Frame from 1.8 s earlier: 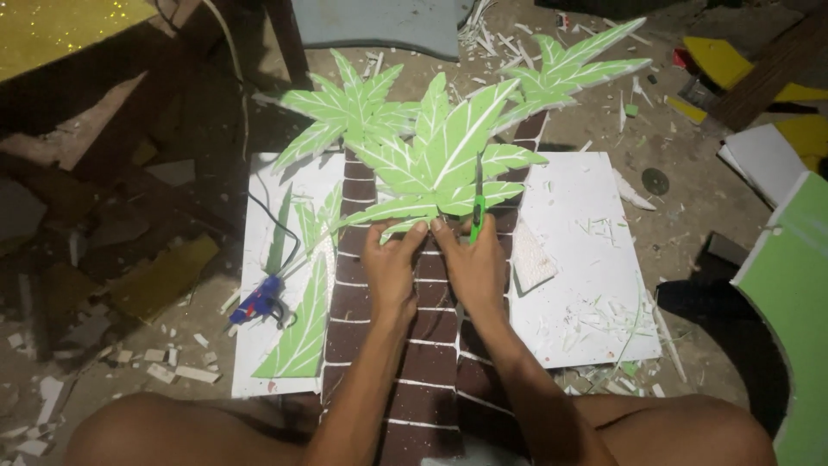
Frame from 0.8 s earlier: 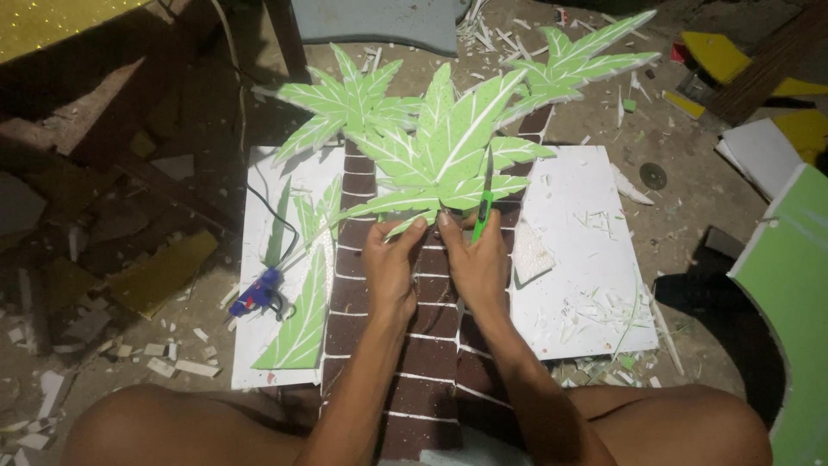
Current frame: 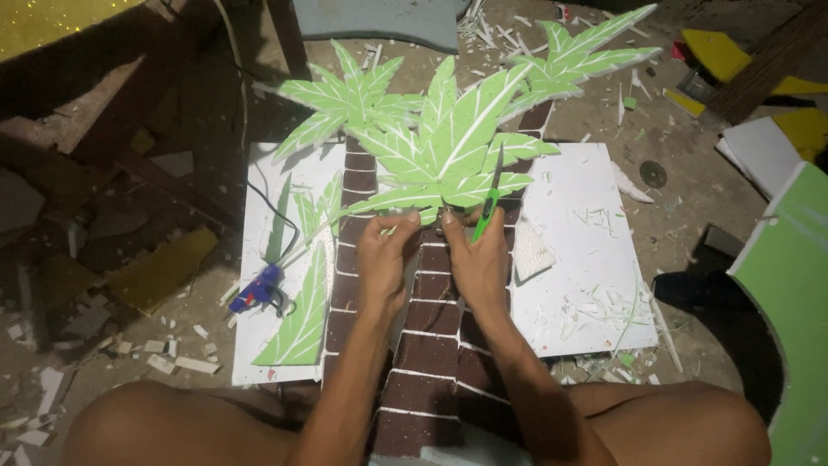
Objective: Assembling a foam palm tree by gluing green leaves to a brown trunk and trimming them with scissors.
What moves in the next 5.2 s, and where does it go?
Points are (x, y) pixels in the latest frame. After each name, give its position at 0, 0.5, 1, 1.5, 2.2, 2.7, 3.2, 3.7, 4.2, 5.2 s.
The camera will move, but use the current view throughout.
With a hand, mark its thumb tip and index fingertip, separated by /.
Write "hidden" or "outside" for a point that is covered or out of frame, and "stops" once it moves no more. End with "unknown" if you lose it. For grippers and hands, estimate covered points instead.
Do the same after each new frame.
green-handled knife: (492, 201) (469, 199) (411, 215) (407, 209) (401, 211) (407, 205) (402, 203) (400, 215) (404, 248) (468, 212)
small narrow green foam leaf: (411, 219) (403, 216) (389, 205) (391, 205) (387, 201) (391, 199) (390, 198) (385, 200) (370, 188) (414, 210)
left hand: (418, 215)/(408, 221) (396, 222)/(389, 216) (385, 212)/(375, 205) (391, 214)/(379, 205) (385, 211)/(372, 200) (389, 208)/(379, 195) (390, 208)/(380, 195) (389, 207)/(379, 195) (376, 199)/(362, 186) (415, 212)/(396, 213)
right hand: (447, 216)/(468, 222) (459, 219)/(460, 225) (414, 253)/(422, 218) (412, 242)/(416, 209) (409, 244)/(414, 216) (414, 240)/(418, 207) (408, 239)/(414, 211) (406, 244)/(412, 219) (414, 282)/(418, 265) (439, 225)/(456, 218)

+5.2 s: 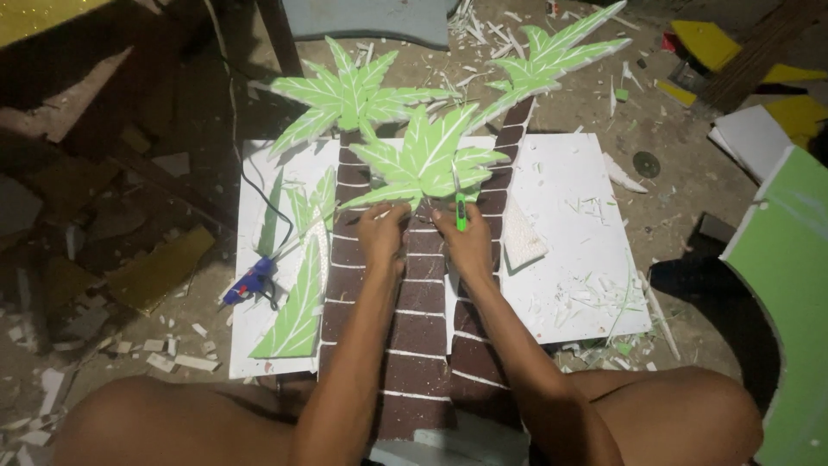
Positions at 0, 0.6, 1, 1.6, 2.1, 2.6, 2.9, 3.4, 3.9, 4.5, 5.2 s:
foam palm tree model: (424, 238) (427, 244) (423, 244) (417, 249) stops
green-handled knife: (459, 205) (472, 211) (463, 210) (463, 202) (596, 240) (584, 258) (576, 270) (563, 290) stops
blue glue gun: (251, 283) (251, 283) (251, 283) (251, 283) (251, 283) (251, 283) (251, 283) (245, 285) (226, 270) (188, 233) (179, 229)
small narrow green foam leaf: (406, 205) (396, 217) (398, 223) (396, 223) (395, 214) (381, 206) (379, 216) (170, 233) (79, 280) (90, 268) (109, 268)
left hand: (407, 206)/(388, 208) (429, 206)/(384, 208) (427, 219)/(388, 221) (405, 222)/(380, 215) (423, 200)/(377, 209) (405, 203)/(397, 209) (392, 215)/(382, 218) (193, 238)/(158, 227) (85, 304)/(37, 294) (75, 291)/(72, 292) (87, 284)/(97, 293)
right hand: (430, 218)/(447, 211) (438, 222)/(459, 215) (434, 217)/(461, 219) (419, 215)/(458, 216) (578, 241)/(590, 246) (552, 252)/(582, 243) (483, 169)/(487, 151) (260, 273)/(279, 258) (247, 286)/(248, 278) (215, 222)/(227, 232) (197, 222)/(222, 229)

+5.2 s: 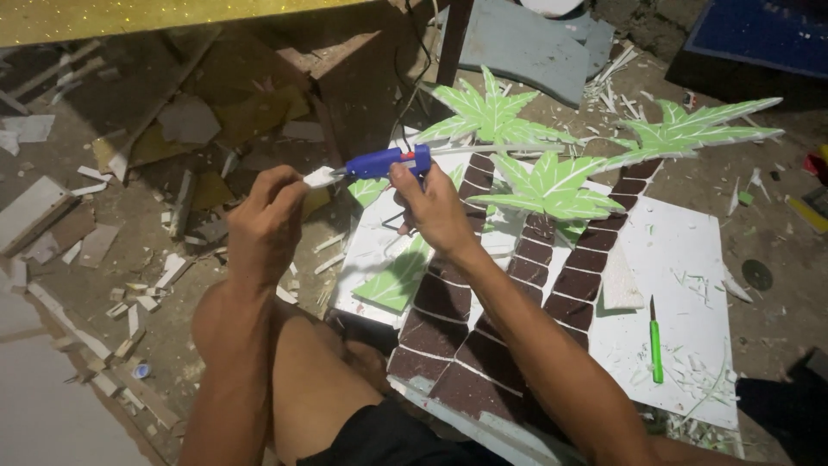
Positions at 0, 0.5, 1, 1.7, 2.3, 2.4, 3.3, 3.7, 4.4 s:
blue glue gun: (388, 164) (396, 162) (401, 159) (401, 159) (406, 170) (403, 193) (386, 223) stops
small narrow green foam leaf: (318, 179) (319, 177) (320, 177) (320, 173) (314, 167) (319, 165) (456, 210) (506, 226) (510, 227)
left hand: (300, 185)/(305, 194) (300, 184)/(304, 192) (302, 187)/(299, 182) (307, 185)/(298, 177) (305, 179)/(294, 173) (309, 179)/(297, 173) (408, 189)/(399, 182) (495, 228)/(486, 224) (496, 225)/(486, 225)
right hand: (395, 166)/(399, 180) (402, 161)/(407, 177) (408, 157)/(409, 174) (407, 155)/(407, 170) (409, 164)/(409, 181) (398, 194)/(404, 205) (755, 198)/(764, 166) (563, 253)/(572, 251) (541, 238)/(550, 245)

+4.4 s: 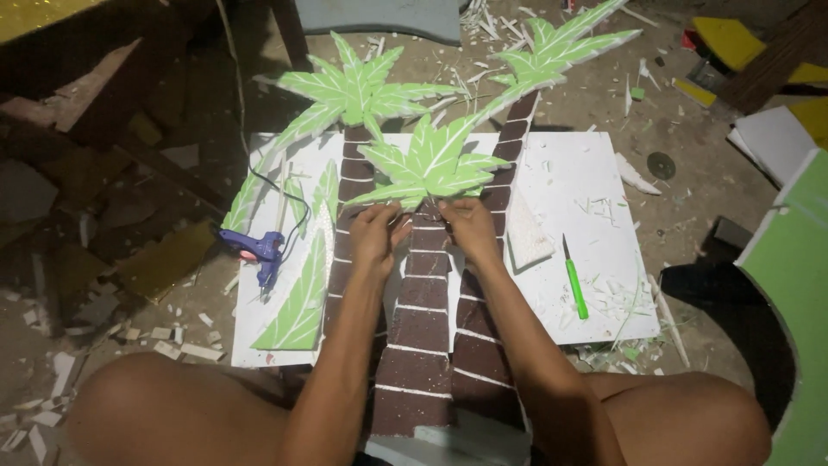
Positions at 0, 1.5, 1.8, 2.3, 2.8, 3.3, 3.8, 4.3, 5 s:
medium green foam leaf: (248, 197) (248, 197) (248, 197) (248, 197) (248, 197) (248, 197) (248, 197) (253, 205) (265, 198)
left hand: (393, 205)/(386, 207) (421, 203)/(413, 212) (421, 211)/(419, 210) (425, 210)/(417, 211) (413, 204)/(408, 205) (408, 263)/(406, 251) (336, 236)/(338, 233) (225, 206)/(220, 215) (246, 199)/(233, 196)
right hand: (439, 206)/(454, 207) (442, 205)/(464, 195) (444, 208)/(470, 201) (441, 208)/(472, 201) (436, 211)/(457, 200) (476, 205)/(469, 203) (731, 186)/(720, 199) (625, 243)/(629, 240) (539, 270)/(545, 261)

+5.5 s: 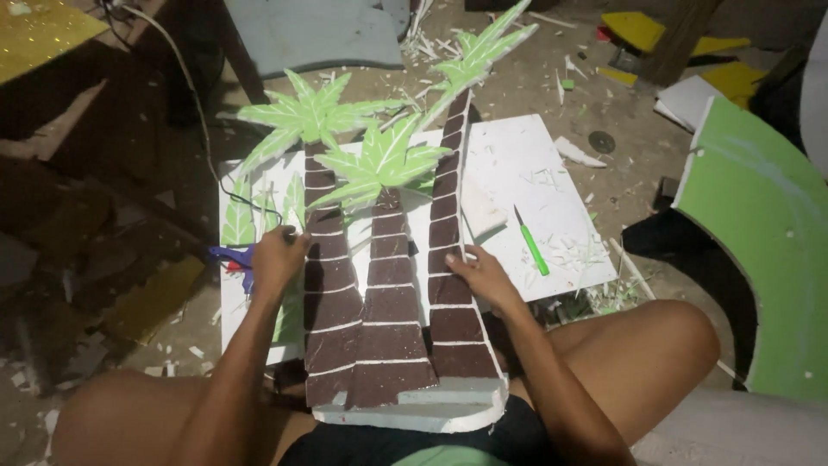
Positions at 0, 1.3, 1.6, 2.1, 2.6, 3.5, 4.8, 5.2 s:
foam palm tree model: (388, 227) (418, 218) (426, 223) (420, 215) (429, 203) (435, 207) (426, 219) (428, 219)
small narrow green foam leaf: (361, 201) hidden (398, 184) (394, 185) (403, 172) (405, 156) (398, 174) (403, 172)
large curved green foam leaf: (290, 317) (290, 317) (290, 317) (290, 317) (290, 317) (290, 317) (257, 298) (250, 300)
short pointed green foam leaf: hidden (289, 212) (289, 212) (290, 199) (292, 187) (284, 219) (286, 210) (286, 210)
left hand: (306, 239)/(295, 234) (405, 179)/(398, 194) (417, 200)/(404, 210) (307, 189)/(302, 187) (292, 185)/(286, 185) (300, 258)/(277, 236) (274, 262)/(247, 255) (266, 262)/(240, 253)
right hand: (449, 255)/(466, 248) (464, 274)/(474, 246) (474, 277)/(483, 249) (466, 279)/(478, 254) (476, 269)/(487, 242) (487, 258)/(497, 228) (476, 272)/(485, 246) (476, 272)/(486, 246)

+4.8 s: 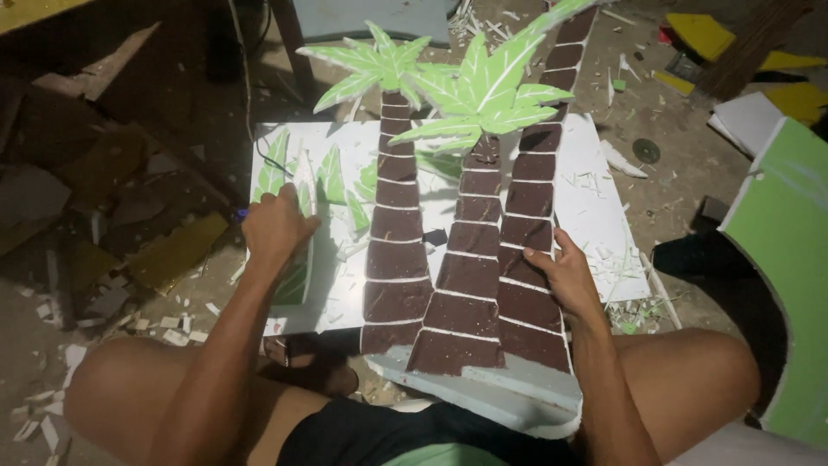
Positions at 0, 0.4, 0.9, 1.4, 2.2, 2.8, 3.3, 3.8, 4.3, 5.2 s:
small narrow green foam leaf: (458, 144) (462, 142) (460, 145) (472, 143) (452, 153) (445, 154) (456, 153) (453, 150) (457, 157) (458, 157)
green foam coconut cluster: hidden hidden hidden hidden hidden hidden (436, 180) (499, 164) stops
large curved green foam leaf: (295, 252) (289, 253) (303, 262) (297, 272) stops
left hand: (314, 219)/(288, 208) (306, 217)/(281, 205) (319, 225)/(301, 209) (333, 217)/(351, 206) (366, 152)/(357, 150) (357, 160)/(357, 150) (419, 180)/(420, 156) (453, 203)/(439, 179) (455, 237)/(448, 223) (480, 147)/(474, 160)
right hand: (525, 253)/(535, 230) (525, 254)/(536, 229) (523, 255)/(535, 232) (528, 255)/(540, 235) (509, 260)/(522, 237) (509, 256)/(518, 242) (489, 203)/(495, 180) (512, 171)/(518, 165) (510, 170)/(512, 168) (509, 165)/(513, 164)

